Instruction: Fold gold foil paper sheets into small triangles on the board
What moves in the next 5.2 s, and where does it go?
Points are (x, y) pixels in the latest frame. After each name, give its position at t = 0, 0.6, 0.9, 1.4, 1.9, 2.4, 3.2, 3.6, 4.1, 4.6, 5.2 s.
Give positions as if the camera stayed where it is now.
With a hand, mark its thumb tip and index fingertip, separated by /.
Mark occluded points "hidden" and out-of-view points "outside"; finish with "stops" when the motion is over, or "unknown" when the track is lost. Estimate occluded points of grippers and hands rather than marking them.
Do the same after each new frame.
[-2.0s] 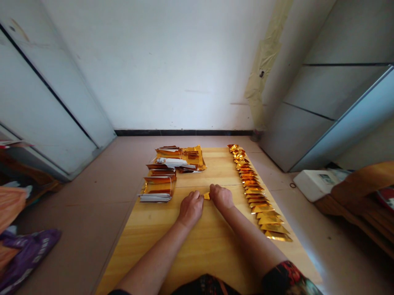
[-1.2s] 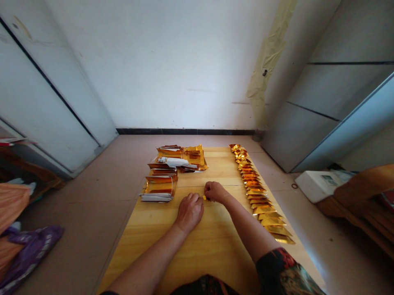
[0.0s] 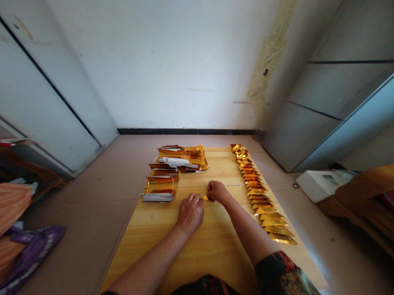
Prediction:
small folded gold foil piece: (206, 198) (207, 197) (208, 195) (208, 196) (208, 192) (205, 188) (205, 192) (205, 191) (204, 190) (207, 189) (208, 192)
left hand: (199, 206)/(203, 204) (206, 200)/(204, 196) (206, 198)/(205, 197) (205, 198)/(206, 195) (209, 193)/(209, 192) (203, 192)/(207, 188) (202, 197)/(210, 189) (202, 197)/(209, 185) (205, 194)/(205, 183) (210, 192)/(208, 194) (210, 195)/(209, 199)
right hand: (211, 197)/(208, 194) (211, 196)/(209, 193) (211, 196)/(208, 195) (213, 196)/(211, 196) (211, 192)/(210, 194) (209, 193)/(207, 194) (207, 193)/(206, 194) (208, 192)/(206, 194) (209, 190)/(208, 194) stops

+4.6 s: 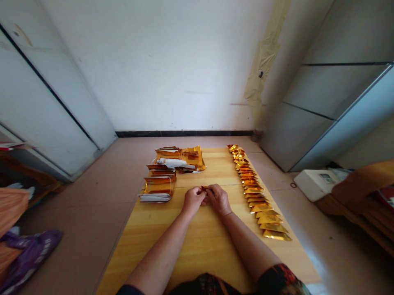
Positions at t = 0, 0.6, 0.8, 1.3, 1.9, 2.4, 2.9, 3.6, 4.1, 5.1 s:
small folded gold foil piece: (204, 189) (205, 192) (205, 192) (205, 189) (206, 190) (205, 190) (206, 190) (208, 187) (209, 183) (218, 151)
right hand: (208, 189)/(206, 191) (209, 190)/(207, 192) (209, 189)/(207, 192) (207, 190)/(206, 191) (207, 190)/(206, 190) (208, 190)/(206, 191) (209, 189)/(207, 193) (210, 190)/(210, 187) (214, 180)/(213, 184) (223, 150)/(222, 150)

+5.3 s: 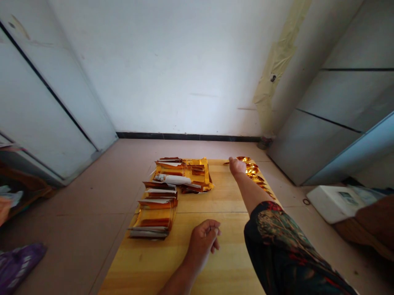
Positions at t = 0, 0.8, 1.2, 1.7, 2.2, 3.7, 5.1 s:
white-backed gold foil sheet: hidden hidden hidden hidden hidden (192, 181) (211, 237)
left hand: (219, 230)/(219, 228) (218, 230)/(219, 228) (219, 230)/(219, 228) (219, 230)/(219, 229) (218, 229)/(219, 227) (216, 228)/(216, 224) (204, 244)/(216, 241)
right hand: (233, 162)/(231, 162) (233, 163)/(227, 161) (231, 166)/(226, 163) (233, 164)/(226, 160) (238, 166)/(237, 159) (204, 185)/(205, 187) (224, 277)/(222, 279)

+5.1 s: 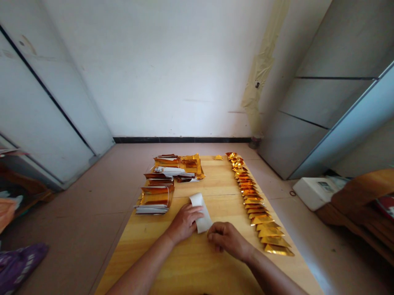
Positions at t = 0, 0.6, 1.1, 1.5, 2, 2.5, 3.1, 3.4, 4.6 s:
left hand: (196, 220)/(205, 217) (193, 224)/(200, 224) (194, 220)/(198, 214) (193, 210)/(192, 192) (191, 213)/(194, 198) (194, 213)/(197, 213) stops
right hand: (210, 236)/(209, 239) (206, 230)/(197, 221) (206, 218)/(204, 219) (202, 202)/(201, 201) (201, 202)/(202, 199) (202, 199)/(203, 197) (202, 199)/(204, 198) (203, 199)/(202, 199) (203, 219)/(199, 212)

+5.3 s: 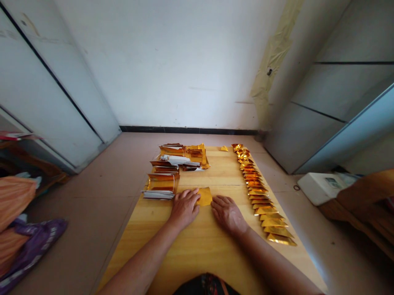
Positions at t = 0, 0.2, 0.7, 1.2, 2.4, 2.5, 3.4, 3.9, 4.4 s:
left hand: (196, 206)/(201, 197) (195, 205)/(201, 197) (201, 205)/(201, 197) (201, 206)/(202, 199) (197, 192)/(199, 185) (197, 192)/(198, 185) (197, 191)/(199, 185) (197, 191)/(198, 190) (200, 191)/(202, 190)

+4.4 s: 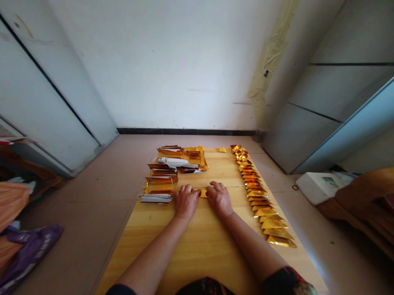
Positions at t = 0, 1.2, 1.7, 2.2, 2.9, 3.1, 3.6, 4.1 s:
left hand: (198, 194)/(201, 192) (197, 194)/(201, 191) (197, 194)/(201, 190) (195, 196)/(199, 190) (198, 203)/(202, 205) (198, 201)/(202, 202) (198, 196)/(203, 194) (197, 199)/(202, 198)
right hand: (208, 193)/(206, 190) (206, 202)/(204, 192) (210, 201)/(208, 195) (207, 194)/(208, 192) (213, 201)/(211, 204) (212, 199)/(211, 203) (211, 192)/(213, 196) (213, 195)/(212, 198)

